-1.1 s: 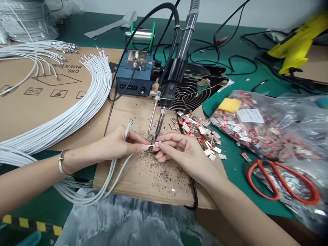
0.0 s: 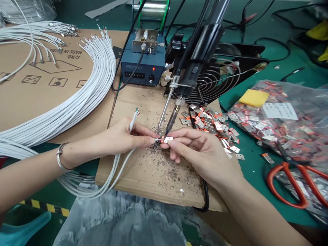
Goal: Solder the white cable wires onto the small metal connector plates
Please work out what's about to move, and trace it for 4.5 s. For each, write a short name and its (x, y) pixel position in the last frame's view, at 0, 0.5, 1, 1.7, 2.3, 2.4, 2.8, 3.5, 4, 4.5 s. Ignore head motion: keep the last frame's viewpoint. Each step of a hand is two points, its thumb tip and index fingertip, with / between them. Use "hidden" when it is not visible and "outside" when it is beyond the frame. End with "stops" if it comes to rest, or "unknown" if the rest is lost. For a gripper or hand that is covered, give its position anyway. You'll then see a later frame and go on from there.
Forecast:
left hand: (157, 143)/(160, 149) (157, 143)/(160, 148) (155, 142)/(160, 146) (158, 142)/(161, 143) (155, 142)/(159, 141) (156, 142)/(160, 142) (156, 143)/(160, 147) (156, 143)/(161, 144) (158, 143)/(162, 146) (156, 143)/(159, 146)

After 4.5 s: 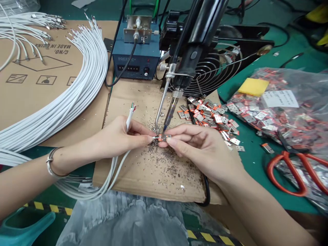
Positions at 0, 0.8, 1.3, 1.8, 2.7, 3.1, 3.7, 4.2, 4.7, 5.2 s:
bunch of white cables: (113, 165) (112, 167) (112, 166) (99, 227) (113, 170) (113, 172) (110, 181) (63, 223) (72, 235) (68, 244)
white cable: (123, 161) (124, 163) (123, 162) (121, 215) (120, 164) (120, 166) (118, 174) (159, 208) hidden hidden
white cable: hidden hidden hidden hidden hidden hidden hidden hidden (171, 226) (175, 234)
small metal and orange connector: (165, 137) (167, 141) (165, 140) (182, 197) (164, 138) (165, 141) (164, 150) (207, 229) hidden hidden
left hand: (154, 140)/(156, 143) (153, 142)/(156, 144) (153, 142)/(154, 145) (167, 198)/(163, 199) (155, 140)/(151, 141) (156, 140)/(152, 143) (156, 150)/(154, 154) (150, 201)/(163, 203) (170, 232)/(160, 229) (176, 241)/(162, 236)
right hand: (164, 139)/(163, 137) (165, 141)/(164, 139) (164, 141)/(163, 138) (184, 200)/(178, 192) (163, 141)/(162, 137) (165, 142)/(163, 138) (164, 156)/(165, 152) (215, 241)/(208, 233) (176, 226)/(171, 225) (174, 236)/outside

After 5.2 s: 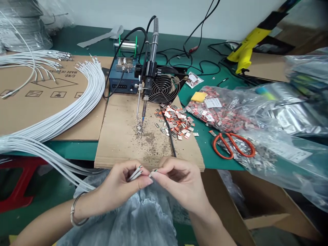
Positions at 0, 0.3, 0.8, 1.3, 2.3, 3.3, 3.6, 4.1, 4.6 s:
bunch of white cables: (86, 186) (86, 186) (86, 185) (83, 182) (82, 180) (110, 150) (113, 148) (114, 147) (114, 146)
white cable: (152, 175) (148, 175) (145, 172) (144, 179) (145, 181) (116, 142) (120, 140) stops
small metal and orange connector: hidden hidden hidden hidden hidden (162, 127) (146, 126) stops
left hand: (152, 178)/(145, 182) (149, 178)/(141, 182) (147, 177)/(139, 180) (143, 176)/(142, 187) (146, 182)/(140, 188) (136, 130)/(135, 132) (139, 128)/(140, 131) stops
right hand: (150, 173)/(157, 180) (149, 176)/(154, 182) (146, 172)/(148, 170) (146, 176)/(148, 181) (145, 180)/(154, 184) (166, 129)/(164, 129) (144, 126)/(144, 125) stops

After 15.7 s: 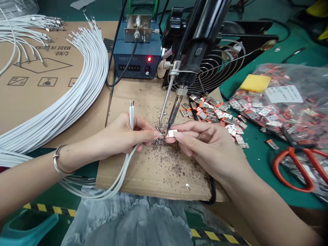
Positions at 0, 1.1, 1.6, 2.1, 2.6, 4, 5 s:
bunch of white cables: (125, 167) (112, 219) (64, 227) (75, 229) (76, 226) (67, 241) (65, 239)
white cable: (131, 156) (130, 206) (174, 245) hidden hidden hidden hidden
white cable: hidden hidden hidden (176, 217) (175, 226) (173, 220) (163, 213)
small metal and orange connector: (171, 133) (179, 181) outside hidden hidden hidden hidden
left hand: (163, 135)/(155, 145) (167, 186)/(167, 192) (169, 218)/(165, 220) (171, 222)/(172, 223) (174, 222)/(170, 229) (180, 231)/(165, 228) (170, 223)/(155, 223)
right hand: (172, 133)/(168, 132) (181, 182)/(180, 177) outside (182, 220)/(179, 221) (179, 229)/(182, 236) (175, 227)/(176, 219) (168, 213)/(174, 217)

